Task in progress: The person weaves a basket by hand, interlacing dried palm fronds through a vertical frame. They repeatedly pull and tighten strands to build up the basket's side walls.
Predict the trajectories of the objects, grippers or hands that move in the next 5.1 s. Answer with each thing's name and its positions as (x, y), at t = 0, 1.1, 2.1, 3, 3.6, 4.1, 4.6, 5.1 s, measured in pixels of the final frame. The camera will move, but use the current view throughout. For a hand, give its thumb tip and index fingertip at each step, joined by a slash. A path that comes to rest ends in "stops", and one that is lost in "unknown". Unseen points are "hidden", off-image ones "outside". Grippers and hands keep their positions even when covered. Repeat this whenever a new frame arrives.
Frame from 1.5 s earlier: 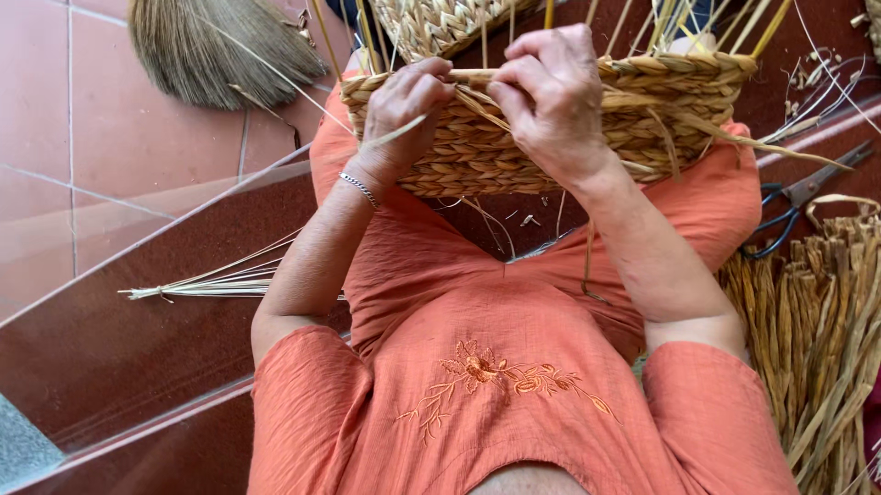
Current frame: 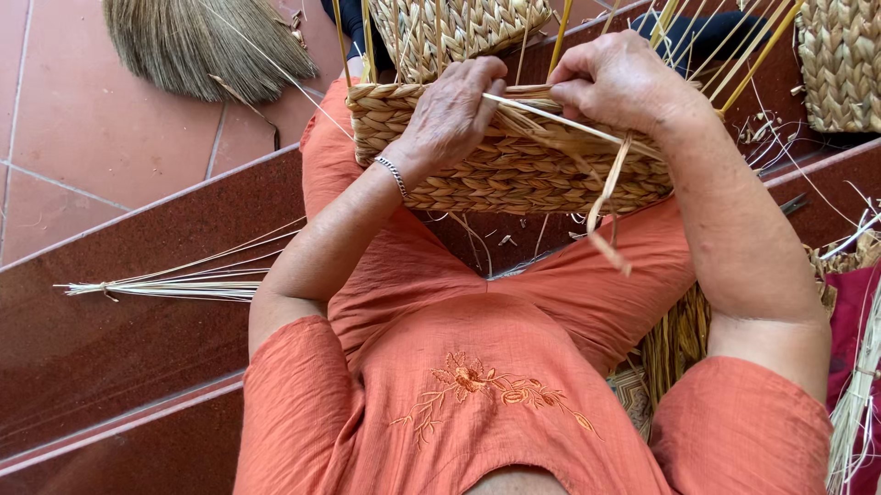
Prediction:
woven basket with yellow frame: (516, 144) (525, 145) (526, 151) (529, 153) (531, 147) (534, 155) (526, 152) (527, 151)
dried palm weaving strands: (557, 127) (541, 122) (586, 124) (554, 145) (564, 122) (545, 38) (574, 58) (573, 119)
left hand: (502, 86)/(496, 76) (503, 66)/(502, 70) (539, 125)/(548, 77) (511, 78)/(504, 73) (523, 95)/(540, 73) (530, 70)/(523, 56) (526, 71)/(532, 68) (556, 80)/(534, 91)
right hand: (555, 94)/(554, 89) (557, 144)/(571, 124) (599, 102)/(595, 110) (539, 101)/(560, 96) (597, 134)/(602, 125) (577, 75)/(579, 50) (582, 54)/(574, 32) (604, 85)/(587, 86)

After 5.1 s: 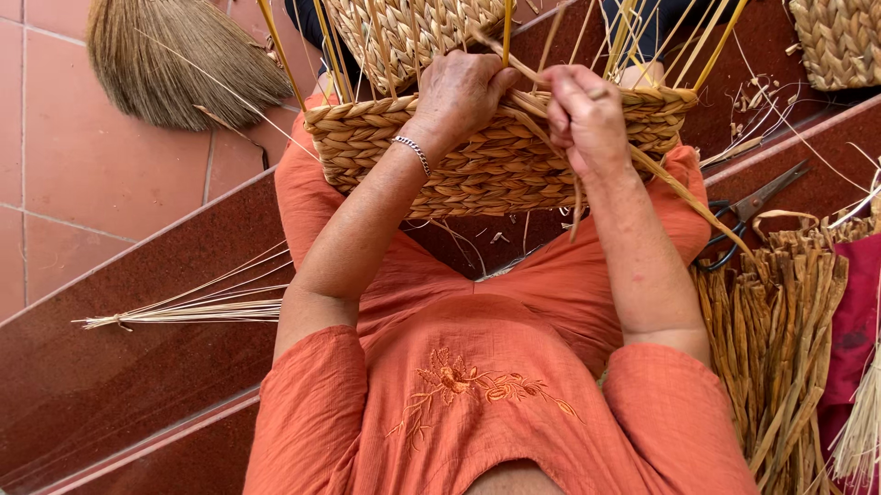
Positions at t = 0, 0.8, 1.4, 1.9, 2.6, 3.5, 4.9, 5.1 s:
woven basket with yellow frame: (496, 151) (486, 147) (485, 148) (481, 146) (480, 147) (478, 145) (470, 143) (467, 148)
dried palm weaving strands: (537, 113) (587, 115) (572, 114) (544, 114) (576, 108) (547, 111) (563, 121) (564, 111)
left hand: (516, 76)/(496, 89) (510, 69)/(503, 70) (513, 85)/(522, 68) (505, 70)/(526, 62) (527, 85)/(522, 72) (511, 63)/(517, 35) (519, 85)/(515, 93) (520, 62)/(523, 44)
right hand: (560, 76)/(544, 78) (598, 175)/(612, 159) (552, 137)/(562, 123) (552, 146)/(552, 143) (585, 87)/(585, 77) (556, 135)/(577, 116) (547, 91)/(583, 95) (586, 100)/(605, 111)

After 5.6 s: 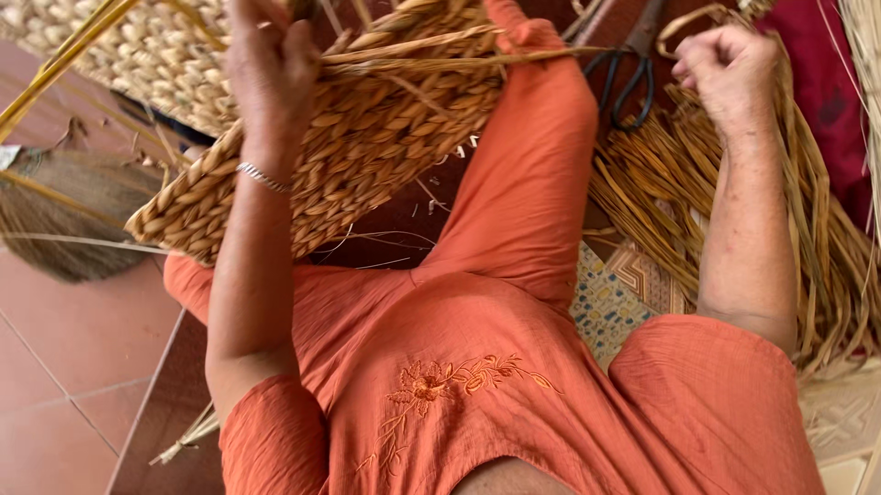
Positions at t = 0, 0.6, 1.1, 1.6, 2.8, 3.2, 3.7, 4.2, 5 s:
woven basket with yellow frame: (330, 138) (344, 120) (340, 135) (326, 141) (318, 147) (318, 151) (313, 150) (312, 150) (306, 153)
dried palm weaving strands: (413, 58) (420, 50) (397, 82) (351, 62) (413, 57) (392, 68) (397, 42) (399, 38) (412, 18)
long dried palm strand: hidden (721, 153) (628, 70) (594, 15) (535, 53) (580, 54) (590, 59) (593, 56) (530, 63)
left hand: (296, 21)/(282, 16) (301, 38)/(290, 34) (331, 71)/(322, 74) (336, 68)/(326, 76) (378, 60)/(357, 59) (346, 74)/(342, 78) (338, 33)/outside (355, 20)/(360, 9) (383, 47)/(371, 19)
right hand: (677, 51)/(674, 57) (666, 116)/(672, 112) (442, 41)/(447, 42) (344, 60)/(366, 54) (396, 29)/(407, 16) (369, 40)/(400, 20) (415, 60)/(432, 22) (427, 40)/(436, 47) outside

